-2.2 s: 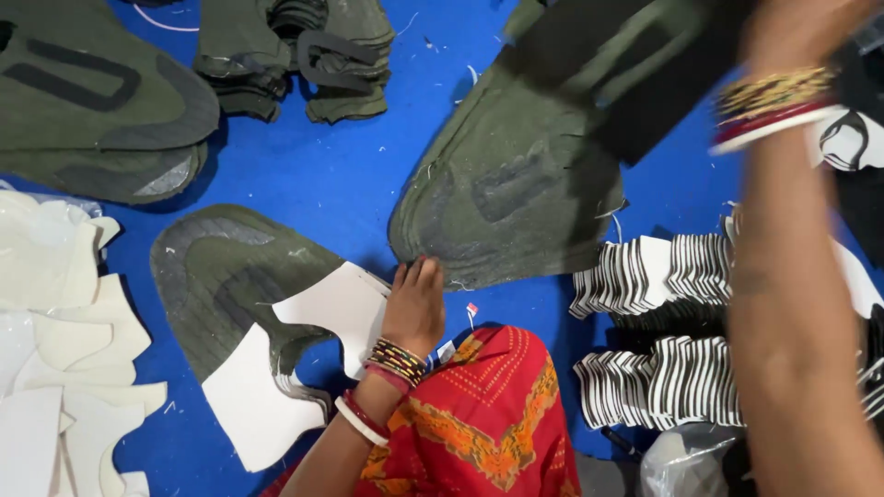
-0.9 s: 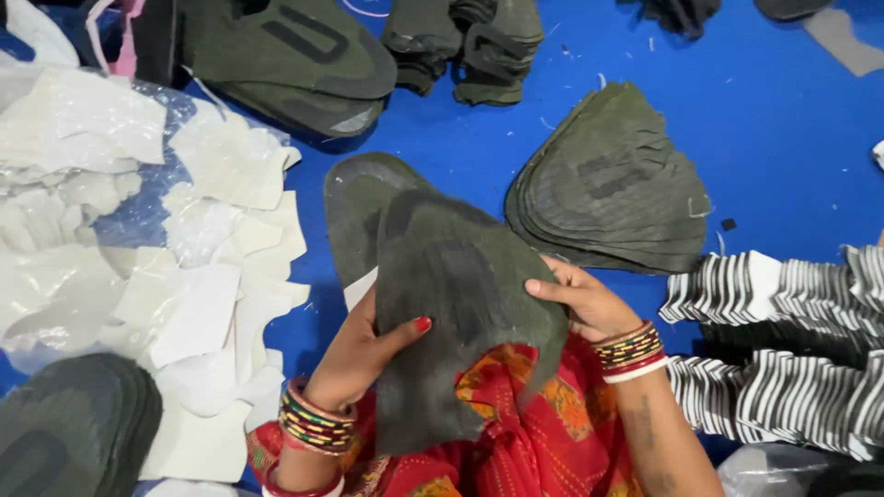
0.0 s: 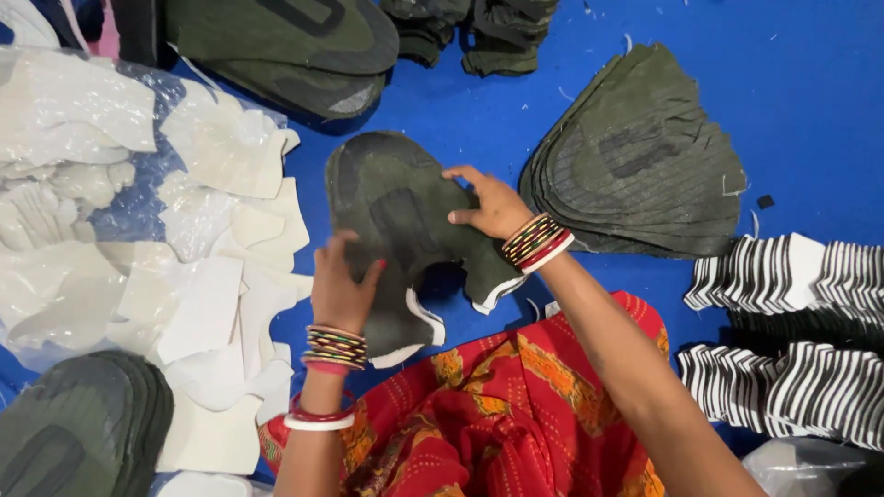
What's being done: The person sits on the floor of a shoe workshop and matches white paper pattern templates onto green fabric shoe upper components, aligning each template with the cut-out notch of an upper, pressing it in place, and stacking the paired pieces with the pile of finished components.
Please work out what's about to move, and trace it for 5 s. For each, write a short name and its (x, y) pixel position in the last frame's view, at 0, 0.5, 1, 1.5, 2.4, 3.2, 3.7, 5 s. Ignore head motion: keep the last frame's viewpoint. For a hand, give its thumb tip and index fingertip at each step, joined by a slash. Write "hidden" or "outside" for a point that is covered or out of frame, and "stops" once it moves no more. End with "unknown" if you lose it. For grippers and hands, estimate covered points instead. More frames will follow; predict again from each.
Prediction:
green fabric shoe upper: (407, 232) (388, 232) (370, 214) stops
white paper template: (203, 306) (203, 306) (205, 279) (240, 292) (367, 271) (368, 275) (363, 271) (335, 281)
left hand: (380, 267)/(345, 228) (302, 304)/(304, 275) (256, 303)/(212, 277) (198, 337)/(219, 314) (320, 283)/(315, 268) (328, 283)/(321, 269) (350, 274)/(333, 240) (221, 302)/(167, 309)
right hand: (450, 221)/(444, 171) (502, 208)/(490, 206) (514, 243)/(488, 238) (459, 278)/(453, 261) (393, 312)/(391, 297) (397, 311)/(393, 297) (389, 320)/(387, 308) (391, 346)/(384, 333)

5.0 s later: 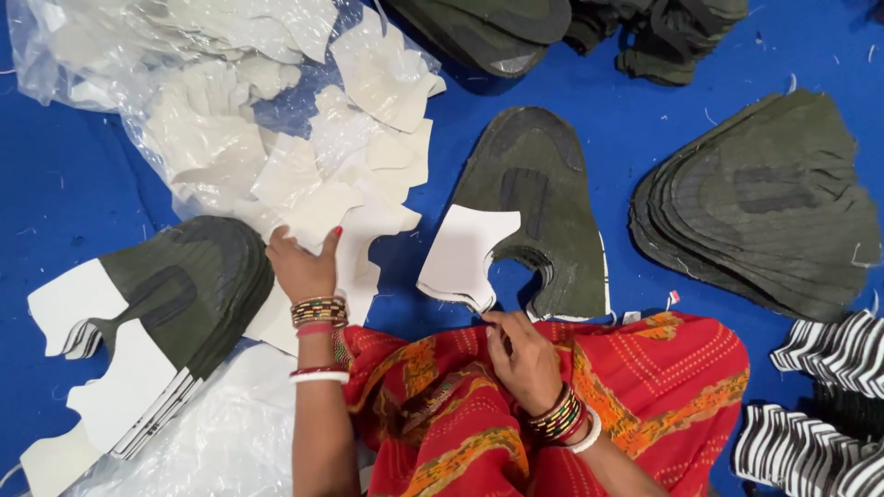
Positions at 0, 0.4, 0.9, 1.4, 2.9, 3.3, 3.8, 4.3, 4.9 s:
white paper template: (356, 248) (338, 268) (575, 266) (616, 283) (587, 278) (603, 277) (699, 303) stops
left hand: (336, 236)/(292, 225) (305, 265)/(297, 265) (523, 354)/(526, 329) (536, 336)/(536, 303) (536, 332)/(533, 317) (531, 316)/(536, 292) (503, 259)/(480, 209) (599, 308)/(594, 262) (533, 305)/(523, 252)
right hand: (491, 332)/(487, 318) (495, 333)/(492, 320) (531, 324)/(517, 309) (616, 321)/(612, 307) (592, 314)/(616, 288) (549, 278)/(569, 230) (526, 268)/(554, 222) (677, 306)/(730, 286) (739, 277)/(758, 268)

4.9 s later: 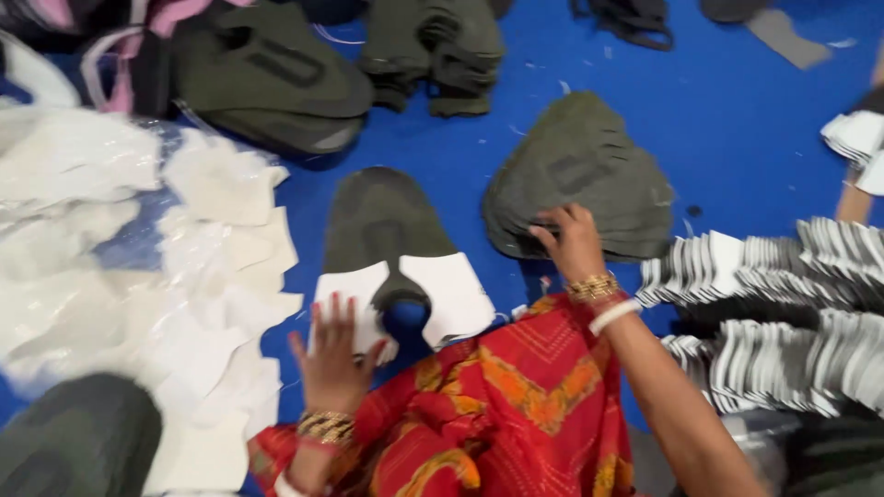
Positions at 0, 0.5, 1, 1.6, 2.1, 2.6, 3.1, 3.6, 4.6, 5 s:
green fabric shoe upper: (580, 168) (549, 157) (552, 158) (674, 74) (611, 136) (474, 272) (365, 307) (360, 249) (342, 224) (342, 224)
white paper template: (193, 345) (193, 345) (193, 345) (193, 345) (193, 345) (193, 345) (193, 345) (193, 345) (152, 365) (164, 361)
left hand: (382, 340)/(349, 298) (439, 269)/(441, 250) (481, 253)/(487, 219) (480, 257)/(488, 224) (540, 248)/(494, 171) (433, 336)/(442, 301) (282, 307)/(314, 286) (313, 288)/(299, 243) (209, 337)/(178, 336) (157, 395)/(126, 395)
right hand: (534, 230)/(543, 217) (506, 212)/(508, 207) (509, 225)/(507, 214) (795, 32)/(799, 28) unknown

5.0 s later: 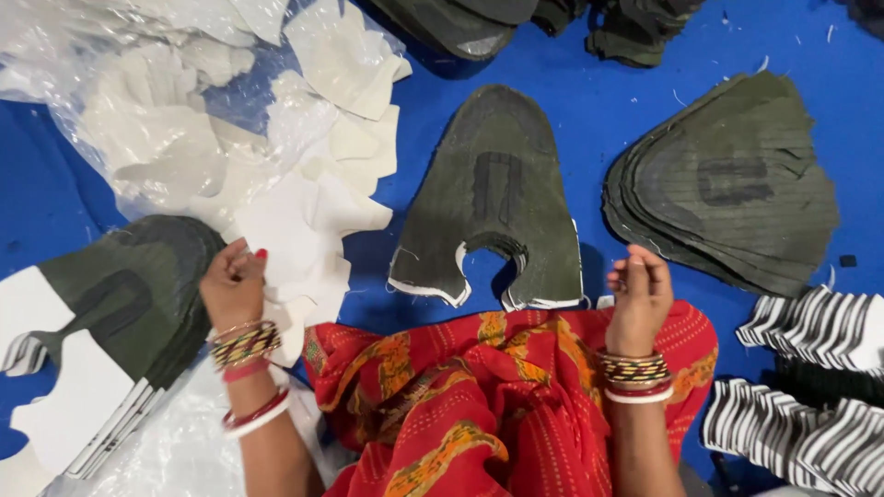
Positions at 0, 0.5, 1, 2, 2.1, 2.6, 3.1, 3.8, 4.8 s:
white paper template: (283, 232) (448, 237) (448, 238) (465, 217) (457, 215) (434, 234) stops
white paper template: (345, 214) (345, 214) (345, 214) (345, 214) (345, 214) (320, 196) (498, 227) (578, 260) (582, 275)
left hand: (266, 259)/(241, 247) (411, 238)/(408, 228) (414, 240)/(409, 229) (481, 241)/(483, 202) (499, 237)/(495, 187) (328, 220)/(294, 199) (464, 285)/(466, 266) (527, 311)/(526, 272) (525, 311)/(523, 294)
right hand: (628, 261)/(624, 252) (474, 279)/(471, 270) (474, 278)/(472, 269) (476, 289)/(471, 271) (475, 295)/(477, 270) (477, 305)/(472, 284) (477, 323)/(478, 265) (577, 272)/(579, 265) (576, 281)/(589, 266)

